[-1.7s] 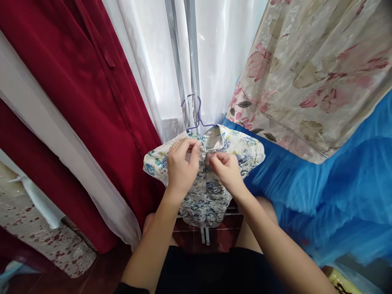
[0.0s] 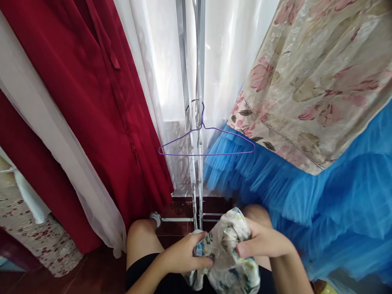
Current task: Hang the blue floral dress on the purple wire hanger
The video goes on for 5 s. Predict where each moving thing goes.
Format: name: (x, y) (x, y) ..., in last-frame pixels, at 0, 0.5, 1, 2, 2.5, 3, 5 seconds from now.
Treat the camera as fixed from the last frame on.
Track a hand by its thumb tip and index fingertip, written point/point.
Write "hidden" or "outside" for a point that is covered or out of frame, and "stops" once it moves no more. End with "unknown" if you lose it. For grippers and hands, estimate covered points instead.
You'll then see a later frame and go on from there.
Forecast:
blue floral dress: (225, 252) (197, 199) (188, 187) (196, 188) (210, 188) (200, 188) hidden
left hand: (210, 260)/(213, 245) (160, 188)/(159, 188) (160, 157)/(160, 157) (182, 151)/(178, 139) (170, 145)/(167, 142) (167, 145)/(165, 149) unknown
right hand: (236, 251)/(224, 248) (216, 165)/(214, 156) (208, 161)/(209, 166) (231, 161)/(228, 148) unknown

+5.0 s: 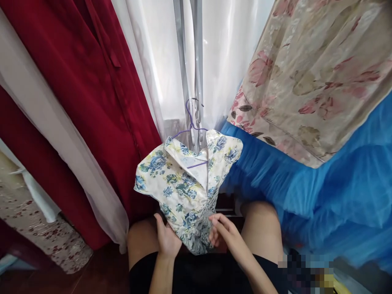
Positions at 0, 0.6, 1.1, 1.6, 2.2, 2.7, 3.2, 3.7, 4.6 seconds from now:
blue floral dress: hidden (194, 192) (192, 190) (200, 186) (196, 180) (196, 179) (197, 174) (215, 218) (226, 194)
right hand: (213, 218)/(208, 222) (209, 204)/(210, 215) (209, 211)/(210, 223) (202, 199)/(202, 209) (199, 155)/(199, 163) (200, 158)/(203, 166) (195, 188)/(199, 193) (214, 217)/(214, 208) (244, 157)/(248, 158)

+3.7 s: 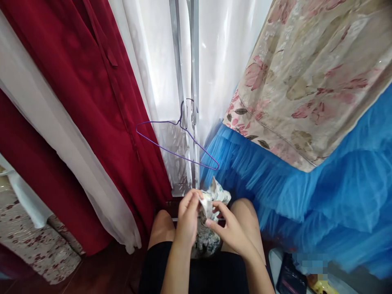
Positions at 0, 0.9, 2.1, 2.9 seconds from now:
blue floral dress: (208, 222) (220, 198) (191, 186) (203, 187)
purple wire hanger: (178, 137) (178, 137) (183, 132) (187, 129)
left hand: (197, 192)/(201, 200) (188, 222)/(186, 227) (158, 133)/(156, 131) (174, 142)/(175, 138)
right hand: (207, 221)/(208, 211) (239, 160)/(242, 160) unknown

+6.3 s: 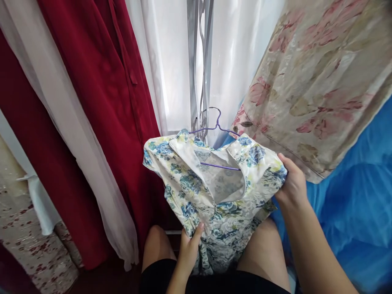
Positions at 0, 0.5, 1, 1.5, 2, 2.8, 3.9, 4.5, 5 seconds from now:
blue floral dress: (214, 200) (208, 205) (207, 205) (204, 205) (205, 202) (207, 191) (208, 183) (233, 209) (221, 249)
purple wire hanger: (217, 135) (206, 145) (214, 148) stops
left hand: (200, 224)/(196, 218) (202, 234)/(198, 227) (210, 249)/(206, 238) (213, 258)/(209, 244) (187, 248)/(181, 241) (211, 237)/(219, 238) (163, 144)/(165, 145) (204, 201)/(205, 201) (226, 223)/(228, 218)
right hand: (276, 157)/(271, 154) (263, 163)/(258, 166) (236, 218)/(235, 227) (218, 221)/(226, 235) (219, 222)/(225, 238) (221, 159)/(219, 165) (212, 180)/(218, 187) (257, 213)/(259, 217) (225, 241)/(220, 247)

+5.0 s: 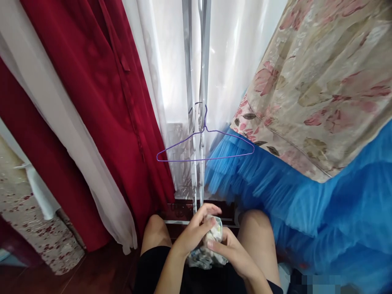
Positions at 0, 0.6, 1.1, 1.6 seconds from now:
blue floral dress: (208, 245) (199, 224) (189, 194) (184, 191)
left hand: (216, 219)/(220, 213) (169, 211)/(168, 207) (159, 161)/(162, 156) (142, 157)/(150, 156)
right hand: (212, 237)/(209, 242) (230, 190)/(231, 189) (216, 167)/(213, 168) (206, 168)/(211, 173)

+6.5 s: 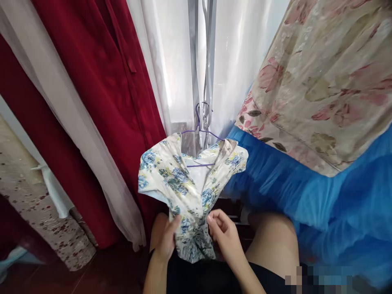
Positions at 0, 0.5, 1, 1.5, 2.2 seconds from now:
blue floral dress: (191, 196) (194, 196) (191, 193) (192, 192) (203, 186)
left hand: (179, 213)/(185, 205) (193, 221)/(192, 208) (190, 219)/(188, 207) (180, 210)/(174, 203) (205, 212)/(204, 220)
right hand: (209, 215)/(210, 222) (206, 197)/(206, 198) (201, 196)/(201, 196) (209, 202)/(212, 213) (206, 204)/(208, 216)

